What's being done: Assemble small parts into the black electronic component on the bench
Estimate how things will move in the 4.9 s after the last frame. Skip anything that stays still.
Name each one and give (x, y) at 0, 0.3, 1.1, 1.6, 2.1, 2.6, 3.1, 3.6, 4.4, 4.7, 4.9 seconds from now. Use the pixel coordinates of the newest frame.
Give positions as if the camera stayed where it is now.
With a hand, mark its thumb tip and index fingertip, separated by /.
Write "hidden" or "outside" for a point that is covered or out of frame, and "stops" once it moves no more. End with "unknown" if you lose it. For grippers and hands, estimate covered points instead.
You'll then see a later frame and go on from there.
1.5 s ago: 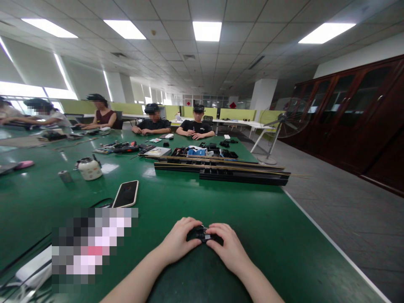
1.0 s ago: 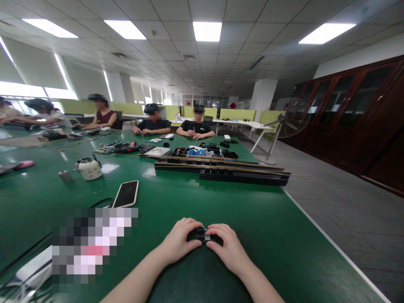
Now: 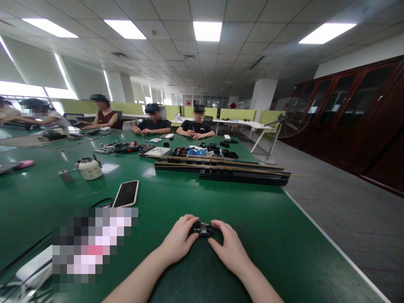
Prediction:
small metallic scroll wheel: (205, 229) (204, 229) (205, 230) (206, 230) (207, 231) (213, 226) (220, 219) (223, 219) (226, 216) stops
left hand: (195, 235)/(201, 220) (195, 236)/(201, 221) (195, 238)/(200, 224) (196, 238)/(202, 224) (199, 243)/(203, 228) stops
right hand: (213, 239)/(210, 224) (213, 239)/(210, 224) (213, 238)/(210, 225) (211, 240)/(208, 227) (209, 242)/(207, 237) (214, 230)/(213, 227) (220, 221)/(221, 216) (224, 218)/(223, 214) (229, 216)/(226, 212) stops

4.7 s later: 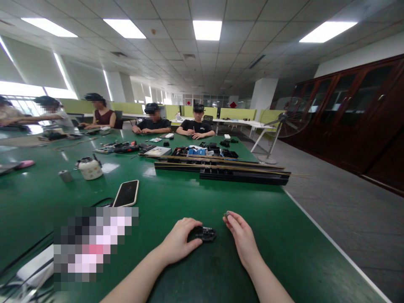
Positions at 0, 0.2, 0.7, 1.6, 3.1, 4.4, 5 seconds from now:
small metallic scroll wheel: (227, 215) (227, 215) (226, 215) (213, 224) (207, 231) stops
right hand: (228, 215)/(226, 212) (229, 214)/(227, 212) (227, 216)/(226, 212) (215, 227)/(213, 221) unknown

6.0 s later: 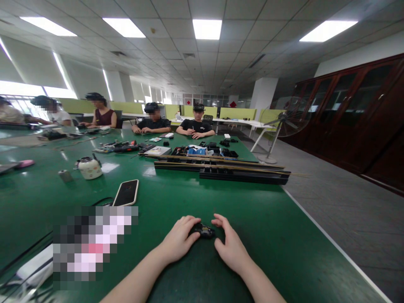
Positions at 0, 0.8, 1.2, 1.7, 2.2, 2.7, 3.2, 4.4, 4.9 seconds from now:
small metallic scroll wheel: (206, 230) (206, 230) (205, 230) (206, 230) (207, 230) (207, 230) (212, 226) (219, 220) (220, 219)
right hand: (219, 241)/(214, 216) (223, 230)/(219, 216) (224, 226)/(220, 216) (210, 236)/(208, 228) (208, 241)/(205, 235) (209, 239)/(205, 235) (213, 229)/(212, 225) (219, 220)/(220, 216) (221, 219)/(221, 215)

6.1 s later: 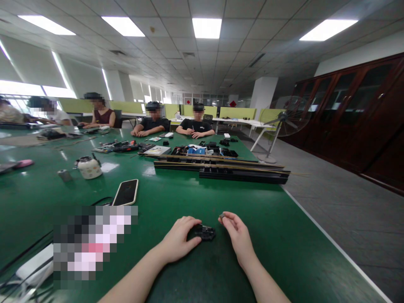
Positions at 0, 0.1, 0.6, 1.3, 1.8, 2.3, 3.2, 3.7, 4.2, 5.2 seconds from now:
small metallic scroll wheel: (221, 218) (221, 218) (221, 219) (220, 218) (213, 222) (206, 228) (206, 230) (206, 230) stops
left hand: (199, 240)/(203, 225) (199, 240)/(203, 225) (199, 240)/(203, 225) (199, 240)/(203, 225) (199, 240)/(203, 225) (199, 239)/(203, 225) (200, 242)/(204, 226) (199, 238)/(203, 225) (197, 235)/(202, 221) (196, 229)/(202, 220)
right hand: (223, 217)/(223, 214) (223, 217)/(223, 214) (222, 217)/(223, 214) (220, 219)/(220, 216) (214, 225)/(212, 220) (208, 237)/(204, 230) (207, 242)/(203, 235) (209, 243)/(205, 230) (211, 239)/(208, 224) (212, 233)/(209, 223)

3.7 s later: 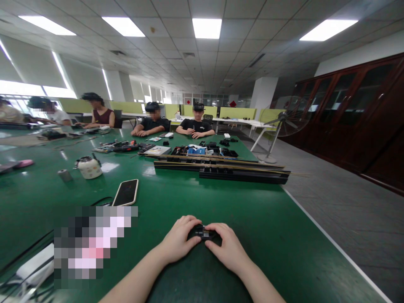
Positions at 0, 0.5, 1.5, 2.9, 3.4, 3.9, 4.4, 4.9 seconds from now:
left hand: (199, 238)/(203, 225) (197, 235)/(202, 221) (195, 229)/(201, 220) (196, 236)/(202, 224) (194, 236)/(202, 225) (196, 238)/(202, 224) stops
right hand: (209, 243)/(204, 230) (210, 239)/(208, 224) (212, 233)/(209, 223) (219, 225)/(215, 219) (220, 222)/(216, 219) (208, 241)/(205, 233) (208, 241)/(205, 235) (213, 229)/(211, 225)

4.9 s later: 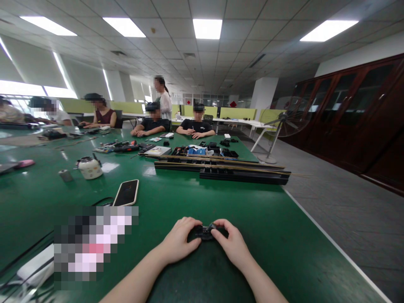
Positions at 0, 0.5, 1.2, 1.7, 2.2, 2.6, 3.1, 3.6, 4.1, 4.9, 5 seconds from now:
small metallic scroll wheel: (212, 226) (216, 223) (221, 220) (222, 220) (223, 219) (224, 219) stops
right hand: (214, 230)/(212, 226) (216, 225)/(215, 219) (222, 219)/(222, 218) (223, 219)/(223, 214) (224, 218)/(224, 214) (226, 217)/(224, 214) (227, 216)/(225, 213) stops

